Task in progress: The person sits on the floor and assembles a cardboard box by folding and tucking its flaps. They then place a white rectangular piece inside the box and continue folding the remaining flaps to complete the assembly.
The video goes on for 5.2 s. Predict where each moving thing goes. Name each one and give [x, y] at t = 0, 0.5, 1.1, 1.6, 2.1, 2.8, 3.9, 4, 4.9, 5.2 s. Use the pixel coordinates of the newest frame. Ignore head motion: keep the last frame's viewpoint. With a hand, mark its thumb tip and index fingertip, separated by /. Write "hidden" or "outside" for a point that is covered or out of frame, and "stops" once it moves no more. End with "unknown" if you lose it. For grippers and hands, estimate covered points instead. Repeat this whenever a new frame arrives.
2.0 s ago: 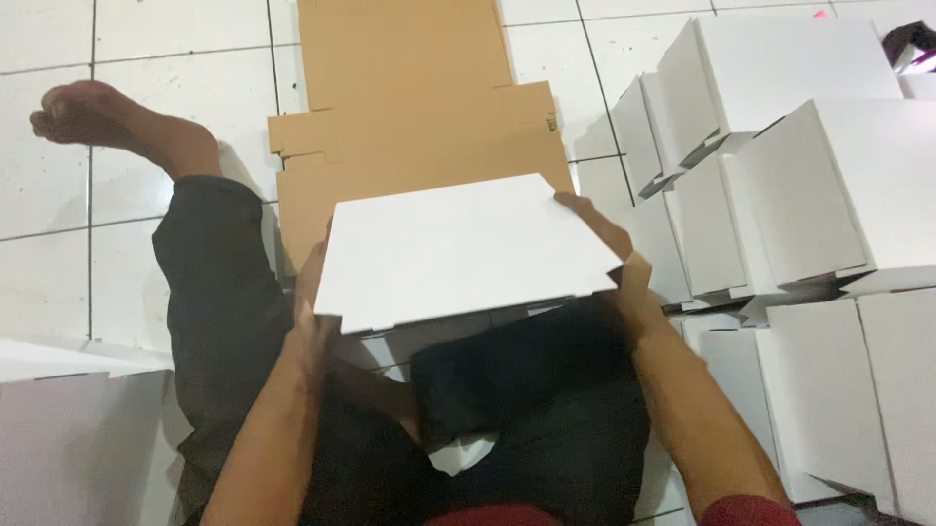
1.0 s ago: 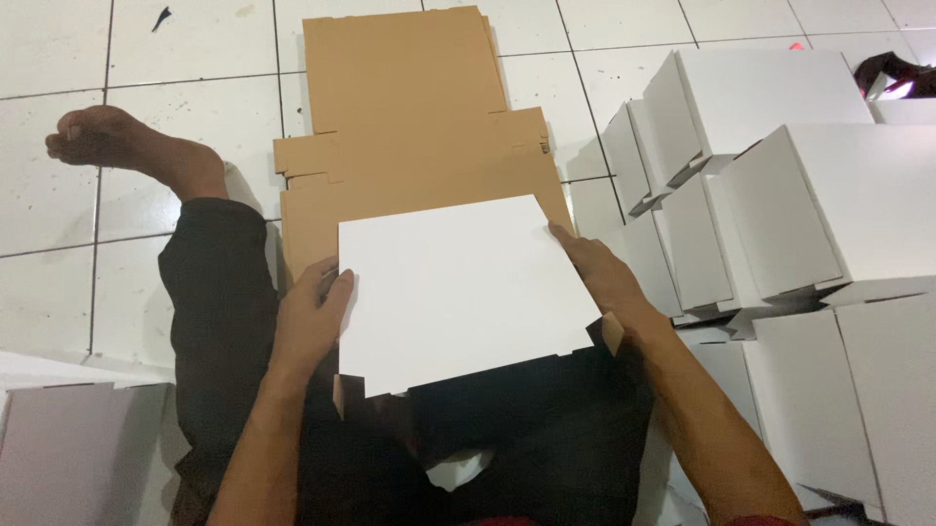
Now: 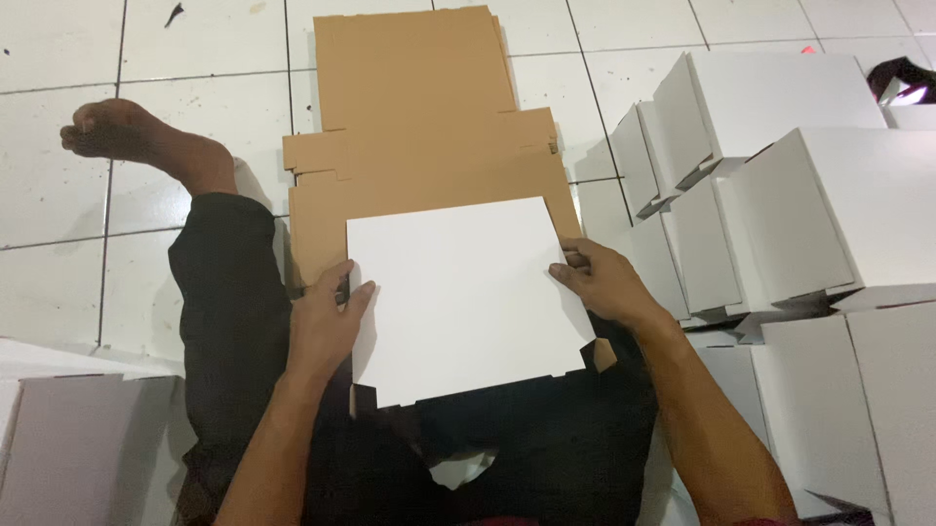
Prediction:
white cardboard box: [465, 301] [463, 300] [462, 305] [439, 253] [438, 251] [440, 248] [442, 252] stops
left hand: [365, 281]/[345, 266] [368, 281]/[349, 266] [373, 289]/[347, 274] [355, 249]/[332, 236] [385, 225]/[341, 199] [373, 218]/[327, 197] [338, 335]/[344, 325] [346, 344]/[348, 332] [350, 369]/[338, 332] [361, 362]/[352, 338]
right hand: [546, 264]/[555, 246] [553, 264]/[563, 246] [548, 270]/[563, 254] [530, 231]/[525, 228] [487, 209]/[505, 164] [542, 237]/[540, 237] [567, 303]/[570, 320] [566, 300]/[572, 320] [564, 304]/[566, 322] [560, 308]/[560, 321]

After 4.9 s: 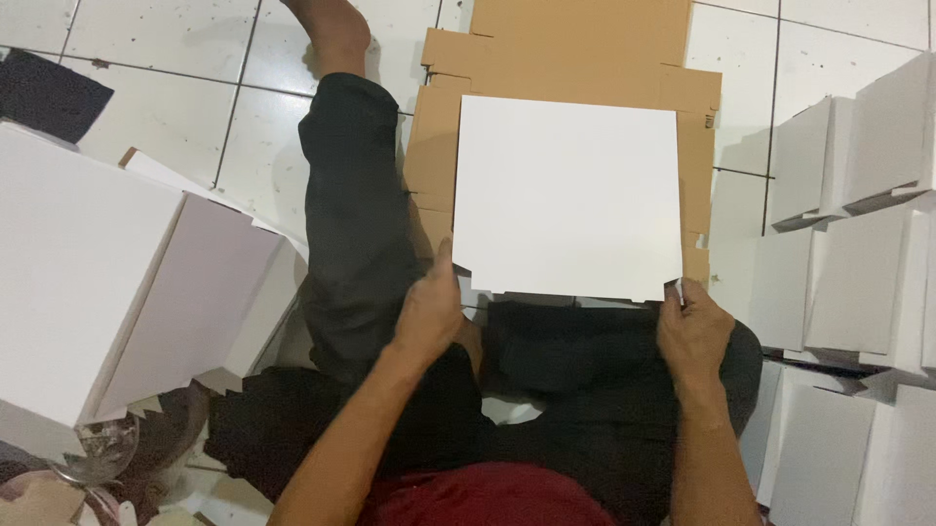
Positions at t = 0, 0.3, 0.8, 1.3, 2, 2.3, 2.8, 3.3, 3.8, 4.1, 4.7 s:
white cardboard box: [567, 200] [569, 199] [570, 197] [580, 197] [576, 191] [574, 186] [570, 182] [568, 174] [570, 164] [568, 149] [570, 148]
left hand: [450, 282]/[447, 243] [458, 279]/[454, 253] [465, 280]/[459, 242] [483, 278]/[484, 235] [484, 224]/[479, 226] [485, 219]/[497, 206] [472, 212]/[486, 190] [464, 242]/[494, 172] [501, 240]/[494, 171] [466, 192]/[495, 167] [459, 207]/[467, 158]
right hand: [677, 289]/[672, 308] [673, 291]/[668, 304] [663, 303]/[657, 295] [657, 295]/[691, 270] [655, 261]/[676, 246] [671, 235]/[681, 222] [676, 230]/[682, 210] [678, 249]/[676, 214] [634, 249]/[679, 198] [642, 227]/[668, 186] [655, 233]/[668, 188]

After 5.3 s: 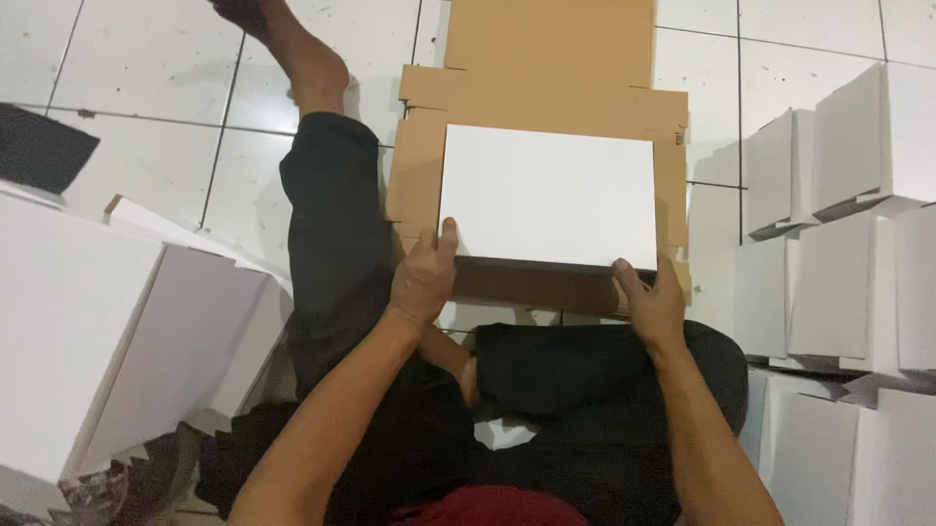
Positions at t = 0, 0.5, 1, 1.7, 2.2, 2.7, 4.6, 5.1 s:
white cardboard box: [548, 200] [557, 197] [568, 217] [547, 217] [430, 256] outside [145, 478] [145, 478]
left hand: [437, 255]/[450, 225] [443, 259]/[450, 224] [449, 280]/[457, 241] [500, 237]/[466, 235] [305, 331]/[306, 292] [275, 88]/[285, 65] [296, 38]/outside [290, 99]/outside
right hand: [614, 261]/[644, 251] [629, 238]/[634, 240] [639, 270]/[641, 268] [559, 343]/[613, 306] [523, 414]/[520, 376] [554, 332]/[569, 310] [611, 296]/[617, 277] [580, 324]/[591, 268]

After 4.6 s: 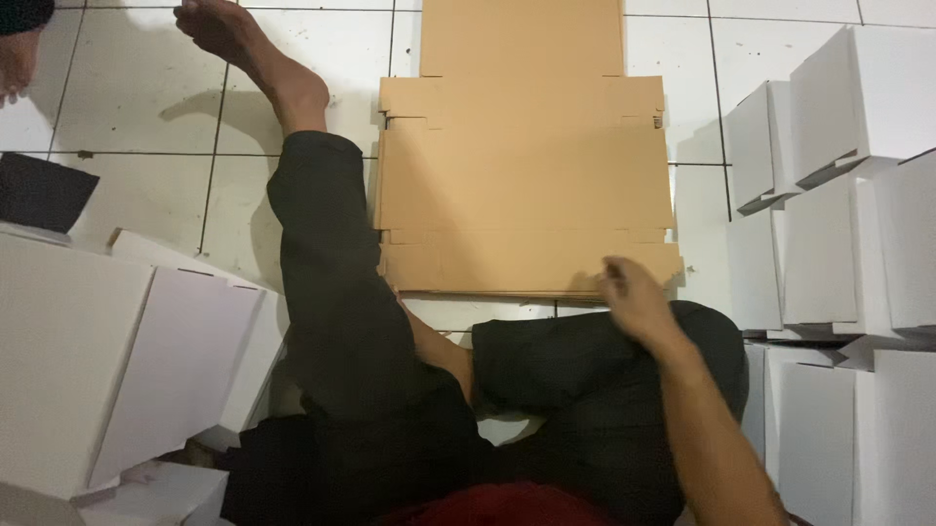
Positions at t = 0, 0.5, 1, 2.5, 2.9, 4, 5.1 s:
flat brown cardboard box blank: [524, 164] [524, 164] [524, 164] [524, 161] [524, 148] [519, 133] [522, 146]
left hand: [265, 60]/[196, 21] [269, 119]/[205, 29] [490, 312]/[475, 260] [429, 284]/[424, 226] [434, 255]/[438, 234] [471, 227]/[454, 190] [471, 213]/[472, 212]
right hand: [600, 281]/[605, 262] [573, 311]/[579, 255] [556, 302]/[564, 244] [654, 246]/[669, 234] [589, 290]/[610, 232] [569, 228]/[608, 179] [666, 221]/[676, 223]

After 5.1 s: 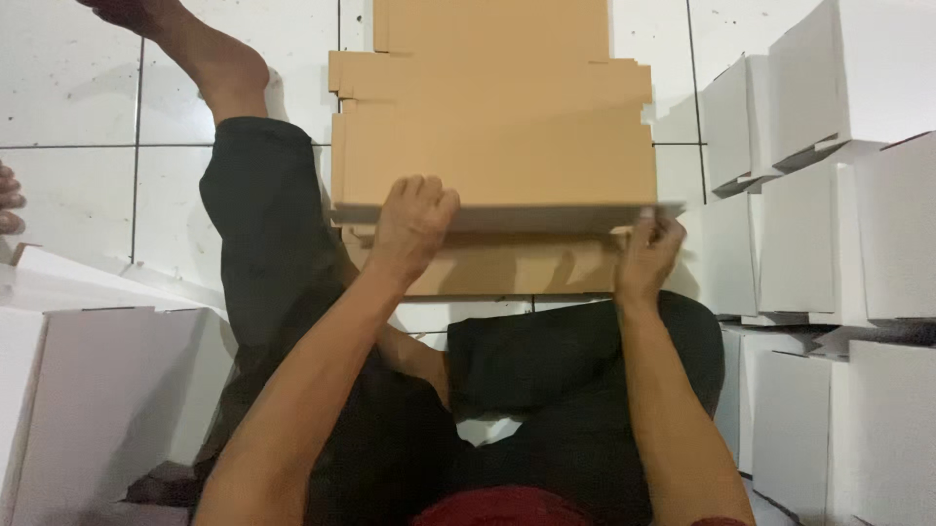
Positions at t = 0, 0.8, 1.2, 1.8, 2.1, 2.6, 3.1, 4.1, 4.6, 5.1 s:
left hand: [439, 211]/[441, 211] [412, 265]/[347, 234] [392, 255]/[336, 236] [395, 253]/[345, 233] [400, 251]/[345, 234] [403, 250]/[347, 233] [395, 256]/[351, 232] [454, 265]/[449, 239] [463, 262]/[435, 221] [464, 290]/[437, 262]
right hand: [646, 216]/[655, 216] [587, 266]/[589, 234] [603, 238]/[617, 238] [579, 243]/[620, 233] [643, 212]/[624, 192] [588, 235]/[597, 216] [579, 238]/[589, 217] [568, 238]/[589, 214] [571, 244]/[588, 214] [564, 273]/[584, 244]

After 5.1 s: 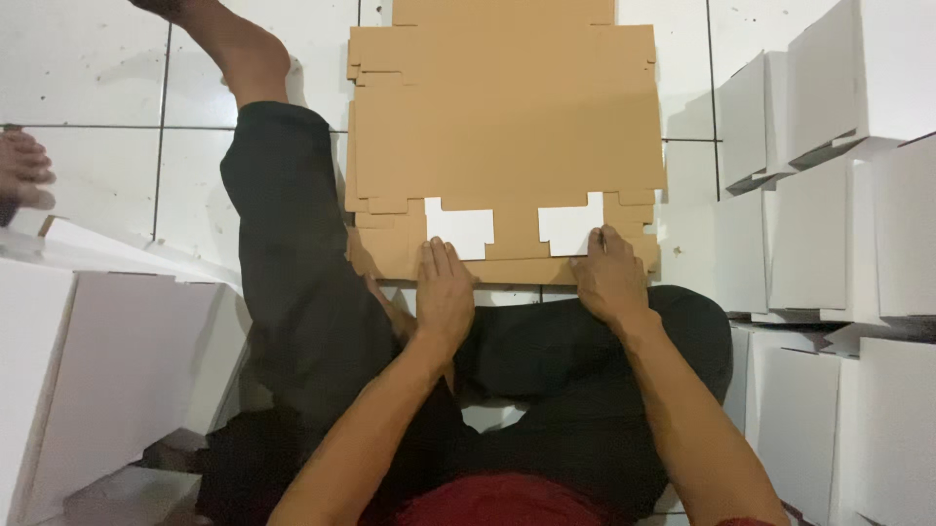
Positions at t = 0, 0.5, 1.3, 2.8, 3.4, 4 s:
flat brown cardboard box blank: [506, 129] [506, 134] [504, 132] [507, 153] [506, 163] [513, 159]
left hand: [473, 275]/[447, 245] [475, 283]/[457, 239] [407, 246]/[412, 265] [442, 227]/[431, 216] [478, 285]/[489, 266] [572, 276]/[607, 255]
right hand: [573, 261]/[594, 233] [565, 262]/[596, 234] [602, 237]/[612, 223] [653, 212]/[663, 207] [630, 229]/[667, 214] [621, 258]/[668, 200]

